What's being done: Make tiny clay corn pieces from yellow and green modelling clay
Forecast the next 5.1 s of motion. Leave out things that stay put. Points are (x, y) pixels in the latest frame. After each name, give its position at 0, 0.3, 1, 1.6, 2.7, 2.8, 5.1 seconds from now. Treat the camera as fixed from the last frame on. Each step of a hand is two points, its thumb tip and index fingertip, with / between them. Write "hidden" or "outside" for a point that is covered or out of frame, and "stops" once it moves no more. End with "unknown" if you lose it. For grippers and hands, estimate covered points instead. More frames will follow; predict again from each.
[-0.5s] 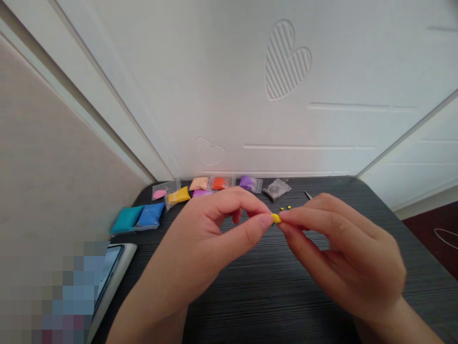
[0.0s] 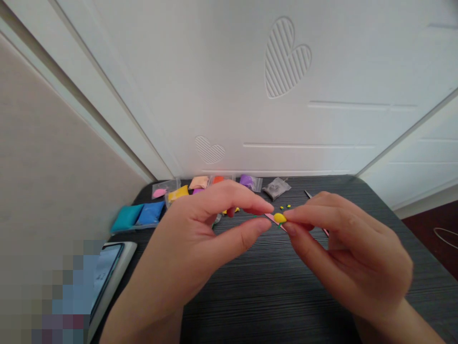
small yellow and green clay corn piece: (280, 219) (278, 220) (278, 222) (278, 224) (279, 226) (279, 226) (294, 241)
left hand: (268, 224)/(271, 215) (271, 225)/(277, 217) (268, 228)/(275, 218) (268, 228)/(276, 220) (264, 227)/(275, 224) (263, 228)/(273, 221) (264, 231)/(262, 224)
right hand: (293, 232)/(282, 221) (292, 233)/(282, 221) (291, 238)/(283, 223) (290, 240)/(284, 224) (291, 238)/(283, 226) (292, 239)/(283, 227) (301, 250)/(297, 245)

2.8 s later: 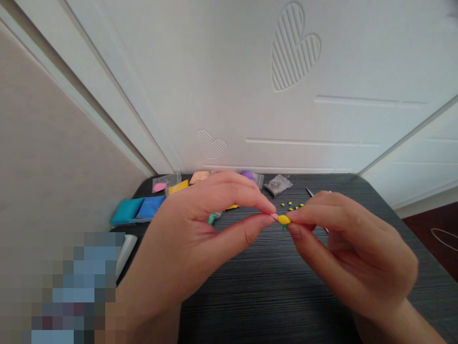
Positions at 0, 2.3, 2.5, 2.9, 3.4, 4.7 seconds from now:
small yellow and green clay corn piece: (283, 221) (294, 240) (272, 251) (262, 246) stops
left hand: (267, 222)/(278, 216) (265, 227)/(262, 220) (247, 230)/(247, 223) (242, 228)/(244, 223) (256, 242)/(261, 243) (258, 244)/(264, 243)
right hand: (296, 235)/(288, 222) (302, 246)/(297, 241) (280, 255)/(275, 252) (269, 251)/(264, 247) (272, 252)/(268, 248) (274, 254)/(266, 245)

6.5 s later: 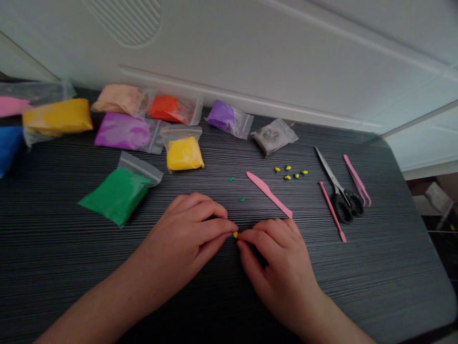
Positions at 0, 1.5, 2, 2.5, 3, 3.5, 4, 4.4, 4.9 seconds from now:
left hand: (229, 236)/(237, 233) (225, 185)/(230, 182) (227, 187)/(233, 181) (221, 186)/(228, 182) stops
right hand: (245, 247)/(238, 243) (265, 235)/(257, 233) (254, 219)/(250, 205) (260, 212)/(250, 207) (262, 217)/(261, 194) (266, 215)/(269, 190) (272, 212)/(272, 192) (279, 209)/(269, 191) (283, 219)/(283, 183)

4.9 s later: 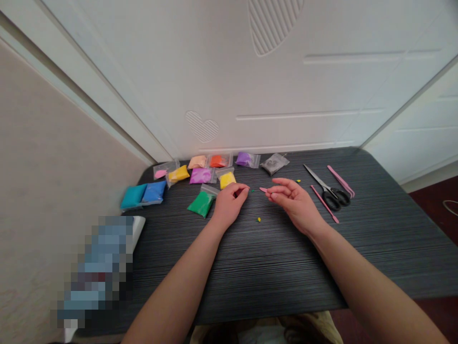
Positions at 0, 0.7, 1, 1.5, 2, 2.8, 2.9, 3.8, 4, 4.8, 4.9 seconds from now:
pink plastic clay knife: (266, 191) (266, 191) (266, 191) (266, 191) (266, 191) (266, 191) (266, 191) (270, 196) (276, 196) (271, 199) (272, 197)
right hand: (274, 195)/(273, 182) (273, 197)/(276, 182) (270, 197)/(266, 190) (272, 197)/(268, 189) (269, 200)/(265, 191) (268, 201)/(264, 191) (267, 202)/(263, 194) (265, 204)/(263, 203) (265, 206)/(260, 205) (276, 198)/(273, 198) (276, 198)/(273, 198)

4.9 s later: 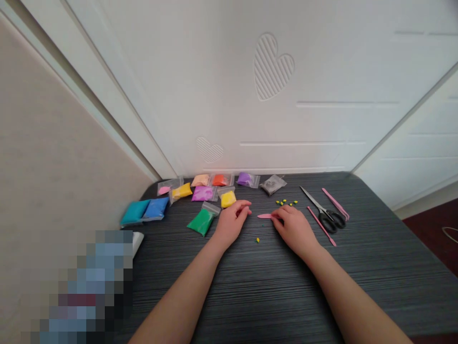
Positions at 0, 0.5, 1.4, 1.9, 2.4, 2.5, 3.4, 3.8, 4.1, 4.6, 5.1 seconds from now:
zip bag of green clay: (203, 221) (203, 221) (208, 215) (238, 219) (248, 225) (249, 224) (248, 181) (247, 180) (246, 181) stops
left hand: (248, 209)/(251, 204) (251, 215)/(253, 209) (218, 219)/(208, 198) (238, 227)/(238, 201) (247, 231)/(249, 211) (246, 229)/(248, 209) (250, 185)/(252, 184) (251, 186)/(252, 187) (250, 187)/(253, 188) (247, 191)/(250, 196) (247, 190)/(249, 197)
right hand: (274, 217)/(272, 218) (273, 215)/(271, 216) (273, 217)/(270, 218) (263, 222)/(259, 220) (262, 227)/(259, 233) (261, 227)/(259, 232) (257, 188)/(256, 192) (253, 190)/(252, 195) (251, 192)/(253, 195) (251, 194)/(251, 197) (253, 193)/(249, 193)

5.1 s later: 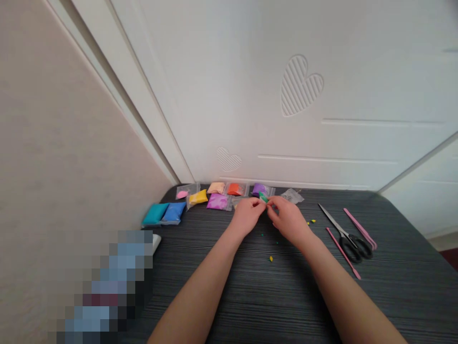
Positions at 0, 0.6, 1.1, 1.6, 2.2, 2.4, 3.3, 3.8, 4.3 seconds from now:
zip bag of green clay: (263, 199) (267, 202) (271, 196) (259, 196) (250, 191) (257, 193) (272, 202) (278, 204) (280, 205)
left hand: (263, 204)/(265, 211) (266, 210)/(266, 218) (264, 207)/(265, 197) (265, 205)/(261, 187) (257, 200)/(253, 181) (264, 205)/(263, 184) (276, 213)/(279, 189) (277, 209)/(284, 191) (280, 212)/(287, 194)
right hand: (269, 208)/(265, 207) (277, 203)/(274, 204) (280, 198)/(278, 201) (275, 197)/(270, 203) (268, 229)/(266, 234) (283, 212)/(279, 213) (289, 205)/(282, 205) (286, 207)/(297, 192) (283, 207)/(281, 199)

